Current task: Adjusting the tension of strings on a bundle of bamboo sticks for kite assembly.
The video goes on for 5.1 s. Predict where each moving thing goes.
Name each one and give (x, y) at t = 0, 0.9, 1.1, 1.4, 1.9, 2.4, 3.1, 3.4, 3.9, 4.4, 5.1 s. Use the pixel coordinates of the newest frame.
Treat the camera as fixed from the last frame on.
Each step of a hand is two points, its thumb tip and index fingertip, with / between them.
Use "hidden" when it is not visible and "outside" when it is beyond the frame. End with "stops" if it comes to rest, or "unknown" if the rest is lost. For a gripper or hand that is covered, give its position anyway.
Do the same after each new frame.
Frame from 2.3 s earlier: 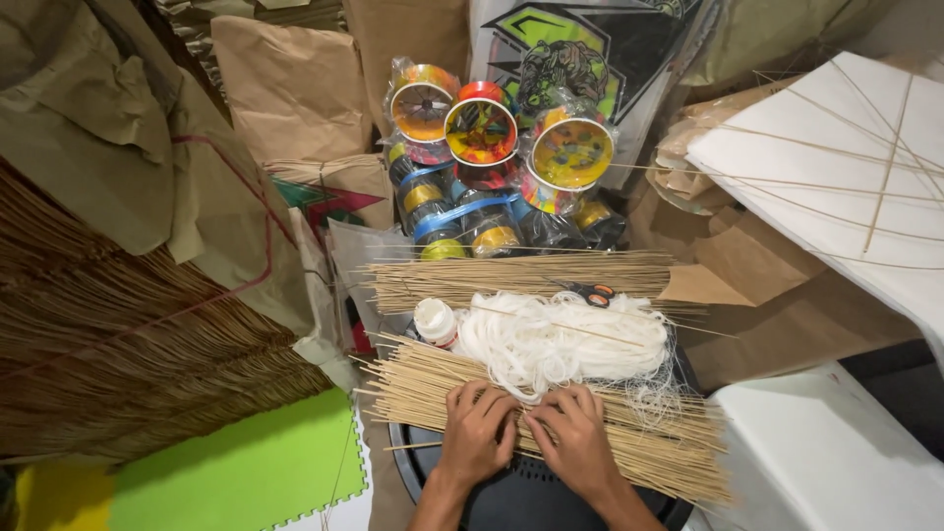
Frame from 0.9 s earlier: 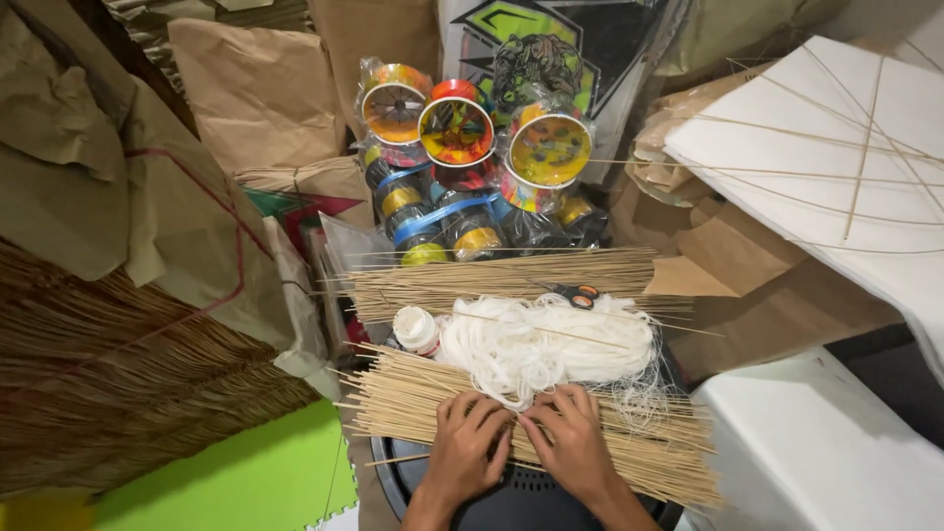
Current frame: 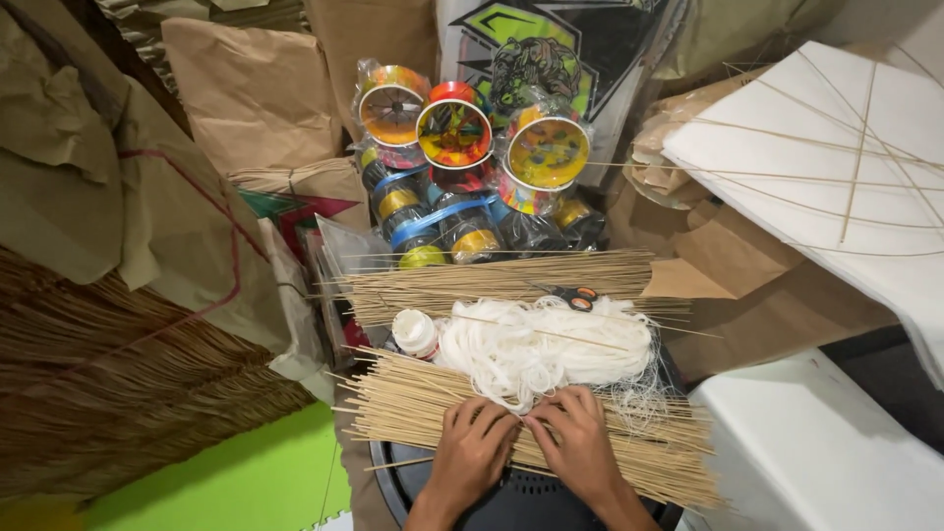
left hand: (518, 429)/(516, 422) (513, 428)/(511, 423) (514, 435)/(517, 423) (515, 429)/(514, 424) (514, 434)/(517, 425) (501, 423)/(507, 413) (495, 425)/(503, 412) (488, 418)/(495, 406) (505, 415)/(502, 408) (502, 434)/(503, 422) (513, 429)/(512, 410)
right hand: (525, 421)/(531, 415) (516, 440)/(517, 426) (518, 435)/(518, 429) (520, 432)/(520, 427) (518, 434)/(521, 431) (521, 430)/(522, 421) (520, 423)/(520, 416) (537, 422)/(534, 413) (549, 425)/(544, 414) (548, 423)/(543, 427) (539, 422)/(539, 421)

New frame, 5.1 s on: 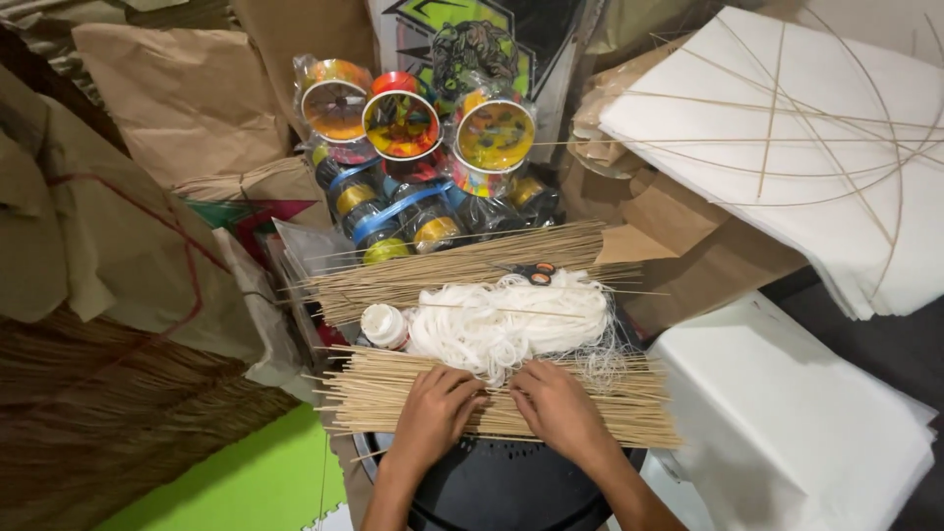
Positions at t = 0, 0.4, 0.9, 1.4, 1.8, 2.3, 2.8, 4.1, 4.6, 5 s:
thin bamboo stick: hidden (498, 384) (494, 387) (387, 368) (439, 380) (492, 373) (497, 389) stops
left hand: (487, 402)/(485, 384) (481, 389)/(483, 377) (478, 393)/(482, 387) (408, 379)/(404, 367) (461, 380)/(467, 373) (465, 385)/(467, 373) (483, 403)/(479, 401) (495, 394)/(496, 380) (470, 386)/(470, 377) (489, 386)/(486, 380)
right hand: (512, 392)/(512, 391) (517, 387)/(513, 383) (503, 394)/(502, 388) (522, 385)/(513, 374) (531, 376)/(524, 370) (526, 377)/(520, 371) (522, 389)/(527, 399) (505, 389)/(505, 387) (520, 388)/(514, 379) (519, 387)/(517, 383)

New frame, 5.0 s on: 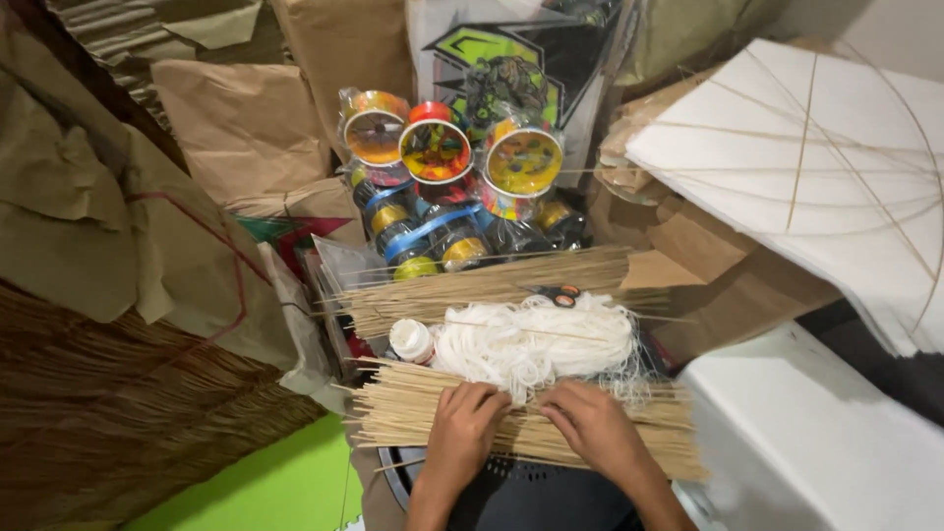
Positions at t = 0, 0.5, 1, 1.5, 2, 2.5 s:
thin bamboo stick: (519, 407) (494, 404) (467, 388) (499, 403) (508, 412) (507, 410)
left hand: (511, 407)/(509, 401) (496, 402)/(498, 394) (465, 392)/(471, 381) (481, 406)/(485, 396) (500, 416)/(498, 409) (484, 415)/(478, 406)
right hand: (541, 409)/(539, 405) (553, 404)/(551, 397) (584, 390)/(586, 389) (537, 404)/(534, 398) (521, 418)/(518, 416) (529, 414)/(528, 413)

